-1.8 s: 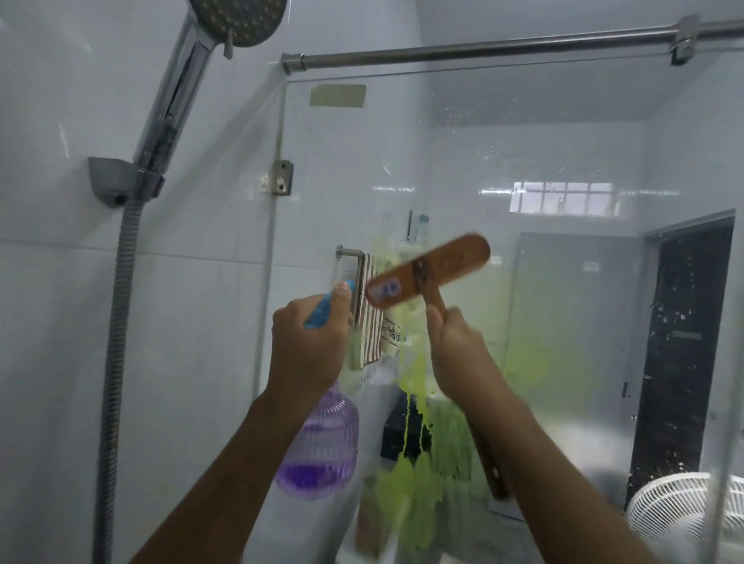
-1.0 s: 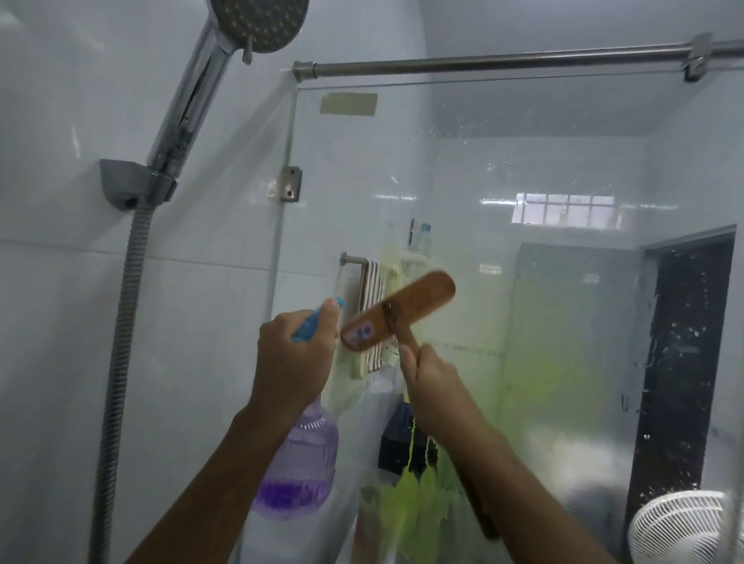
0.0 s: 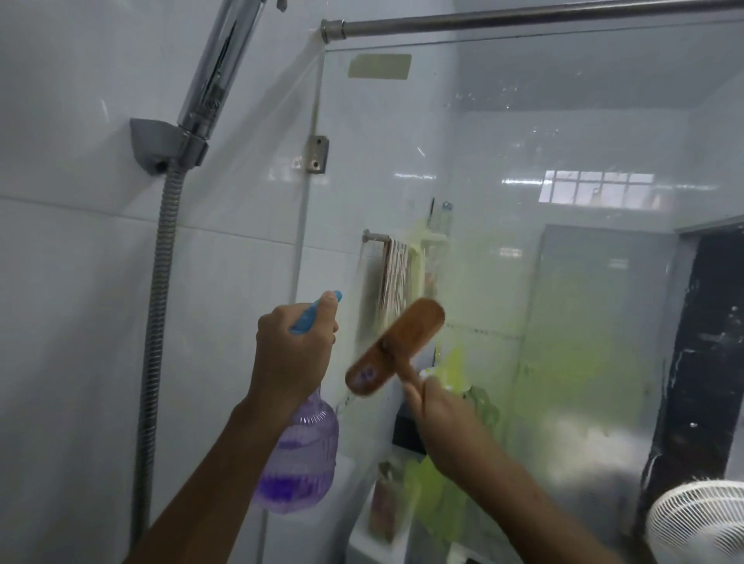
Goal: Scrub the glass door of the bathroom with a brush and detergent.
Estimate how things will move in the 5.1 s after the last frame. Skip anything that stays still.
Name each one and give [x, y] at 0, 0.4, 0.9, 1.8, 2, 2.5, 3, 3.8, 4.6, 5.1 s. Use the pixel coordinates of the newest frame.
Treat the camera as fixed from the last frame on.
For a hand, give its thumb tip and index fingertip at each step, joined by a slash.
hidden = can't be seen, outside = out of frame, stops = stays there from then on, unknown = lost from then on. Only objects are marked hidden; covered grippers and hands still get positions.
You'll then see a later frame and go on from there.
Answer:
wooden scrub brush: [405, 364] [393, 304] [458, 235] [447, 319] [507, 213] [568, 241] [565, 290] [463, 446] [522, 355] [521, 409]
purple spray bottle with blue trigger: [300, 437] [305, 432] [300, 435] [317, 433] [333, 439] [370, 474] [404, 471] [362, 510] outside outside
left hand: [327, 289]/[334, 328] [331, 284]/[336, 324] [330, 286]/[334, 323] [349, 295]/[352, 335] [367, 301]/[369, 345] [409, 325]/[413, 370] [428, 324]/[437, 368] [389, 359]/[392, 408] [407, 436]/[402, 481] [416, 473]/[417, 521]
right hand: [420, 372]/[416, 386] [393, 318]/[402, 341] [458, 244]/[465, 272] [452, 326]/[484, 327] [509, 225]/[536, 254] [565, 247]/[555, 285] [572, 302]/[550, 324] [460, 466]/[436, 497] [521, 362]/[505, 403] [521, 418]/[508, 463]

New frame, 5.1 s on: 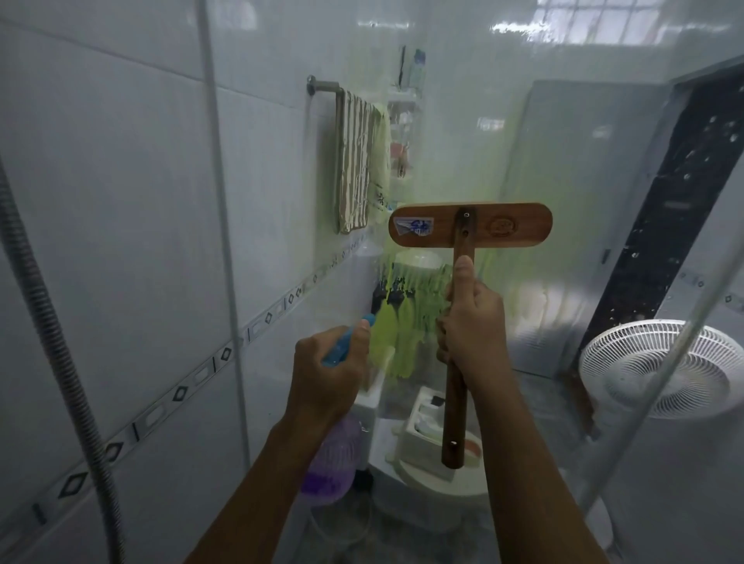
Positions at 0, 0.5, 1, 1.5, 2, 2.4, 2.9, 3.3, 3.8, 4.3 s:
wooden scrub brush: [465, 250] [457, 254] [454, 256] [407, 367] [402, 388] [419, 374] [418, 341] [421, 303] [456, 376] [468, 356]
purple spray bottle with blue trigger: [332, 448] [327, 451] [326, 453] [308, 462] [314, 463] [308, 473] [316, 477] [307, 479] [319, 504] [332, 506]
left hand: [360, 320]/[363, 359] [361, 321]/[360, 363] [362, 321]/[358, 362] [320, 332]/[325, 371] [326, 333]/[334, 370] [327, 336]/[329, 377] [333, 343]/[342, 382] [326, 350]/[330, 387] [350, 383]/[347, 424] [358, 385]/[360, 421]
right hand: [463, 257]/[449, 303] [458, 263]/[445, 310] [453, 262]/[442, 311] [404, 382]/[384, 405] [397, 402]/[380, 421] [417, 392]/[396, 411] [413, 358]/[394, 382] [419, 319]/[397, 347] [452, 391]/[430, 421] [466, 370]/[447, 409]

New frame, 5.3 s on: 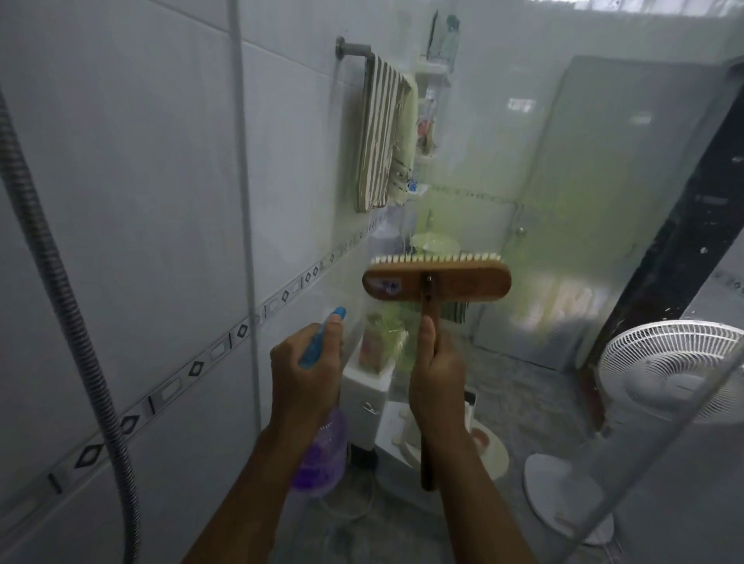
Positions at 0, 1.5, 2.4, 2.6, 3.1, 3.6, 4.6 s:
wooden scrub brush: [431, 302] [495, 281] outside outside [553, 416] [565, 370] outside
purple spray bottle with blue trigger: [320, 442] [345, 398] [523, 456] [526, 467] [525, 488] [520, 481] [526, 405]
left hand: [335, 318]/[341, 347] [384, 258]/[379, 298] [568, 314]/[545, 359] [578, 314]/[539, 358] [562, 328]/[540, 374] [563, 299]/[526, 354] [581, 231]/[559, 284]
right hand: [425, 325]/[407, 353] [487, 297]/[451, 323] outside/[710, 270] [743, 216]/[709, 280] [555, 435]/[528, 453] [564, 390]/[528, 415] outside

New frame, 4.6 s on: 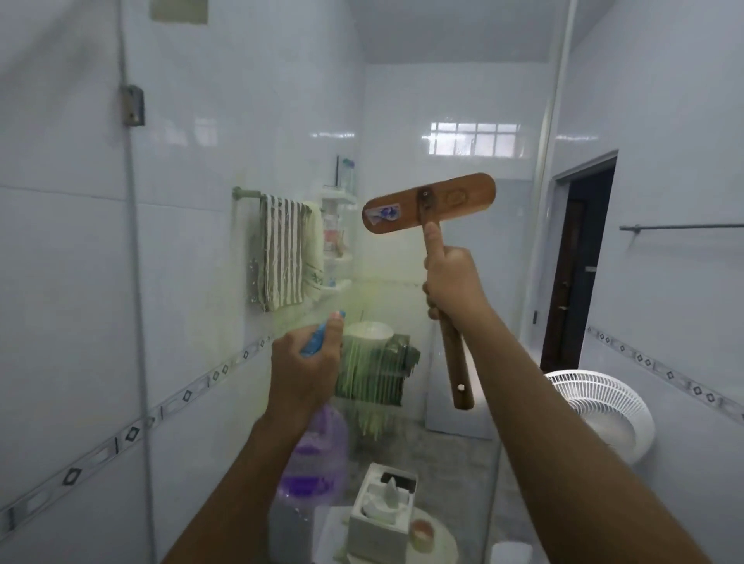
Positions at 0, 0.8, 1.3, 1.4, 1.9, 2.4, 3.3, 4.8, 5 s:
wooden scrub brush: [430, 224] [409, 264] [388, 244] [385, 243] [318, 258] [271, 209] [313, 259] [299, 273] [309, 184]
purple spray bottle with blue trigger: [313, 442] [288, 423] [260, 440] [255, 442] [200, 437] [129, 416] [157, 451] [197, 406] [187, 397]
left hand: [334, 314]/[338, 350] [330, 292]/[319, 333] [289, 302]/[288, 343] [281, 308]/[281, 346] [232, 305]/[238, 342] [169, 287]/[174, 323] [206, 316]/[208, 356] [215, 290]/[229, 324] [205, 277]/[216, 312]
right hand: [430, 223]/[427, 267] [405, 273]/[397, 318] [384, 246]/[382, 290] [382, 245]/[381, 290] [315, 263]/[317, 307] [266, 210]/[270, 244] [310, 266]/[302, 308] [293, 277]/[292, 322] [307, 183]/[308, 229]

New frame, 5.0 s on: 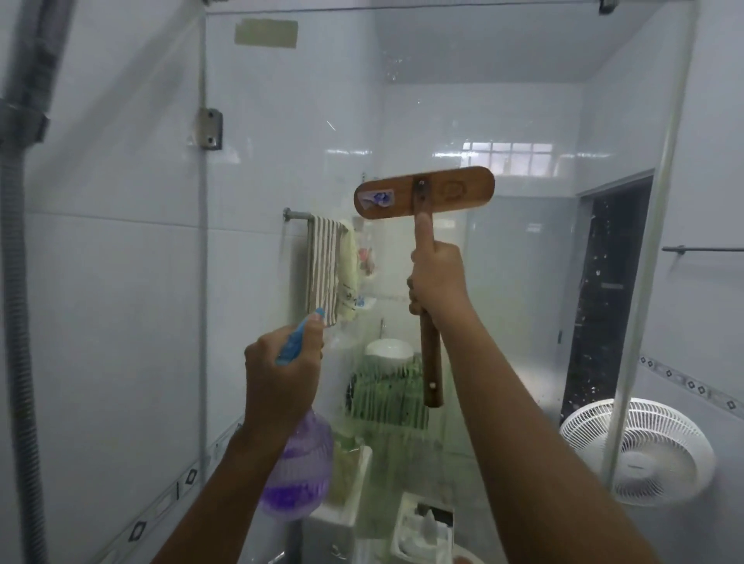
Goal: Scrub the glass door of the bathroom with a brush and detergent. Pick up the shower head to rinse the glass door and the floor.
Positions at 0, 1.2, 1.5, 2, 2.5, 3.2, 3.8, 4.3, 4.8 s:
wooden scrub brush: [423, 214] [398, 383] [369, 498] [409, 474] outside outside outside outside outside
purple spray bottle with blue trigger: [298, 454] outside outside outside outside outside outside outside outside
left hand: [310, 315]/[317, 352] [322, 468]/[317, 515] [305, 465]/[314, 498] [327, 475]/[327, 511] outside outside outside outside outside
right hand: [420, 212]/[418, 261] [395, 399]/[387, 445] [367, 514]/[347, 544] [408, 491]/[389, 516] outside outside outside outside outside

